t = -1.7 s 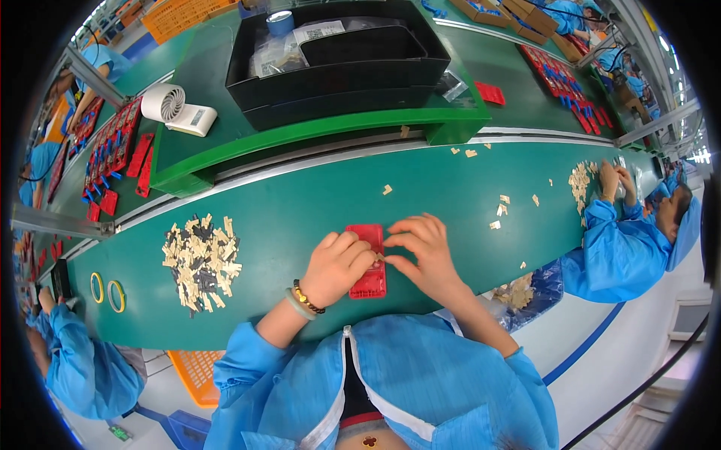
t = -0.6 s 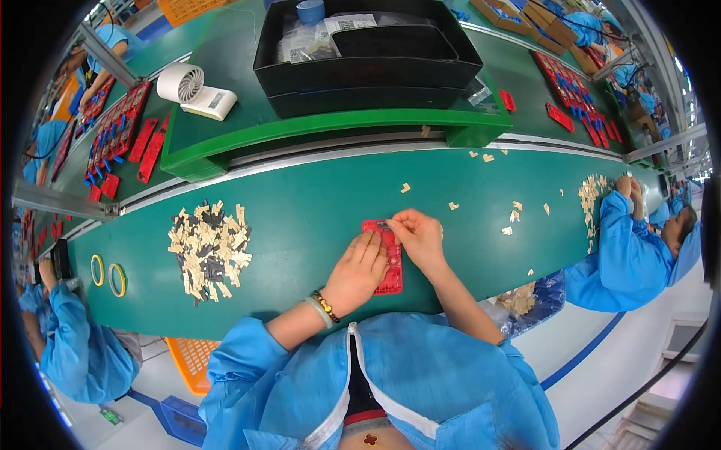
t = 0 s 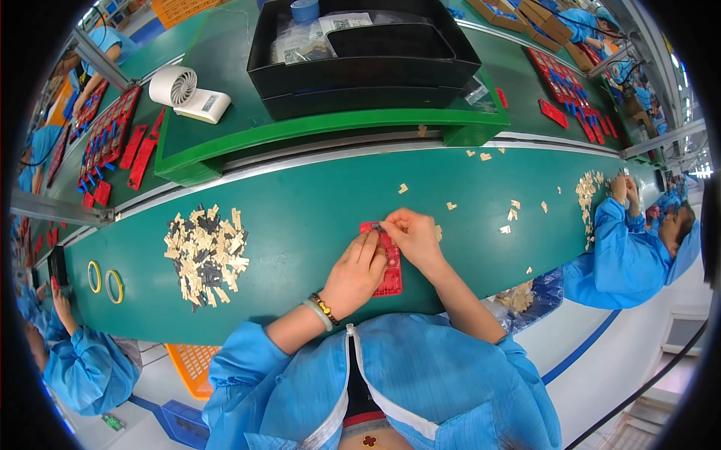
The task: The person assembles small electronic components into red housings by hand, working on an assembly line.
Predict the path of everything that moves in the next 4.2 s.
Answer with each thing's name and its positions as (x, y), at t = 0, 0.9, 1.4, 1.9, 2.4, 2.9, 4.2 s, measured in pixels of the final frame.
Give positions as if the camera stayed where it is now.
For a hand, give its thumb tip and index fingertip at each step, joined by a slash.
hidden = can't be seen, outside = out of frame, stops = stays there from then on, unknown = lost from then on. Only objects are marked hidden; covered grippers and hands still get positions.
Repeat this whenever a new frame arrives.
red plastic housing: (382, 259) (385, 260) (389, 260) (359, 274) hidden hidden hidden
left hand: (381, 267)/(380, 250) (377, 265)/(379, 247) (393, 248)/(391, 219) (364, 251)/(348, 208) (241, 248)/(202, 230) (203, 257)/(198, 256) (175, 230)/(174, 229)
right hand: (383, 223)/(387, 225) (397, 247)/(389, 231) (399, 288)/(400, 270) (395, 280)/(393, 274) (338, 172)/(338, 140) (344, 178)/(342, 144) (564, 132)/(574, 124)

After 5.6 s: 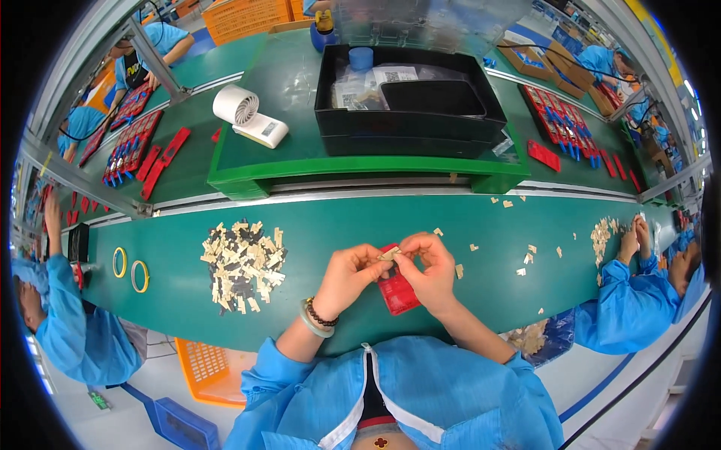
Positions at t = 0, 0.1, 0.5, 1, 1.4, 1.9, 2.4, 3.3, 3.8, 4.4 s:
small black adhesive piece: (390, 254) (392, 251) (412, 270) (405, 284) (396, 265) (387, 245) (382, 253) (386, 255) hidden hidden
left hand: (387, 268)/(389, 259) (389, 264)/(393, 262) (411, 286)/(411, 282) (399, 286)/(402, 277) (382, 270)/(386, 257) (378, 280)/(383, 261) (394, 293)/(389, 272) (394, 289)/(391, 269) (394, 272)/(394, 255) (383, 272)/(384, 252)
right hand: (396, 259)/(403, 245) (402, 259)/(406, 248) (416, 268)/(412, 266) (414, 288)/(416, 276) (420, 309)/(422, 299) (396, 241)/(398, 241) (387, 250)/(391, 251) (397, 261)/(396, 249) (405, 318)/(403, 303) (391, 322)/(386, 312)

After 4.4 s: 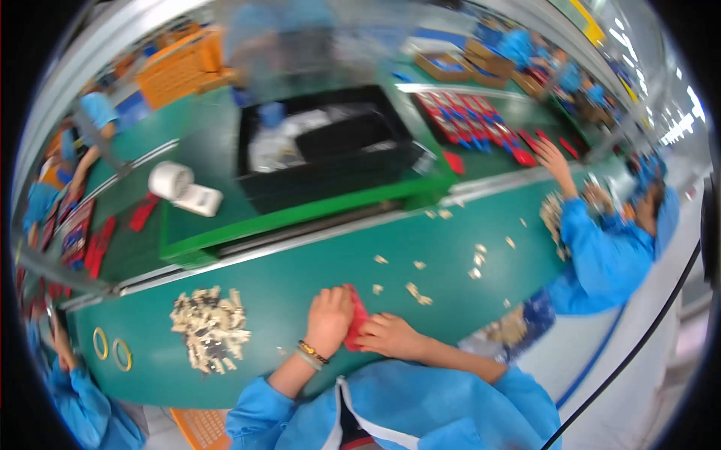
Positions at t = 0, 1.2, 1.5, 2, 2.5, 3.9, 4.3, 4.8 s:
red plastic housing: (355, 318) hidden hidden hidden hidden (176, 218) stops
red plastic housing: (531, 142) (531, 142) (531, 142) (548, 169) (492, 260) (366, 312) stops
small black adhesive piece: hidden hidden hidden (263, 278) (339, 266) (380, 317) (353, 301) (354, 288)
left hand: (352, 307)/(349, 288) (191, 313)/(183, 308) (172, 336)/(159, 327) (256, 284)/(254, 278) (332, 269)/(335, 274) (374, 322)/(376, 317) (345, 302)/(345, 279) (365, 324)/(358, 305)
right hand: (369, 352)/(361, 343) (520, 179)/(527, 168) (543, 172)/(549, 159) (546, 187)/(548, 181) (486, 272)/(484, 268) (384, 325)/(394, 315) (365, 307)/(363, 294) (357, 283)/(361, 284)

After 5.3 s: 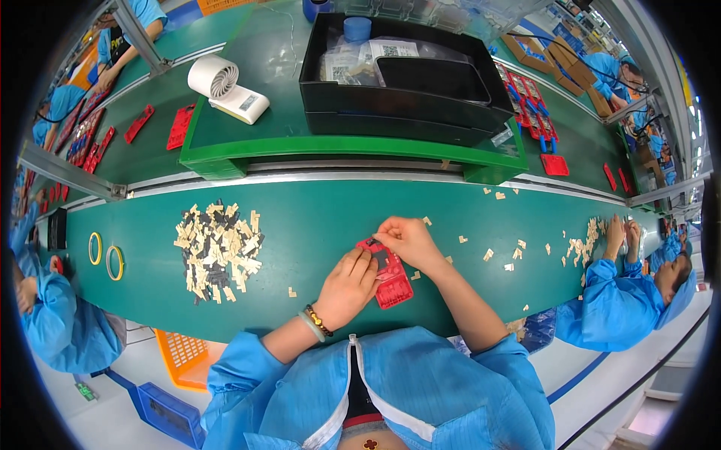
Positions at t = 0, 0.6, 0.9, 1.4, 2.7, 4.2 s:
beige backing paper scraps: (488, 255) (488, 255) (488, 255) (488, 255) (536, 275) hidden
left hand: (377, 282)/(375, 261) (377, 281)/(376, 261) (375, 276)/(375, 256) (378, 254)/(377, 233) (339, 296)/(342, 256) (367, 206)/(376, 176)
right hand: (377, 237)/(381, 237) (377, 240)/(381, 237) (389, 250)/(390, 240) (393, 307)/(394, 294) (497, 234)/(514, 218) (456, 235)/(473, 215)

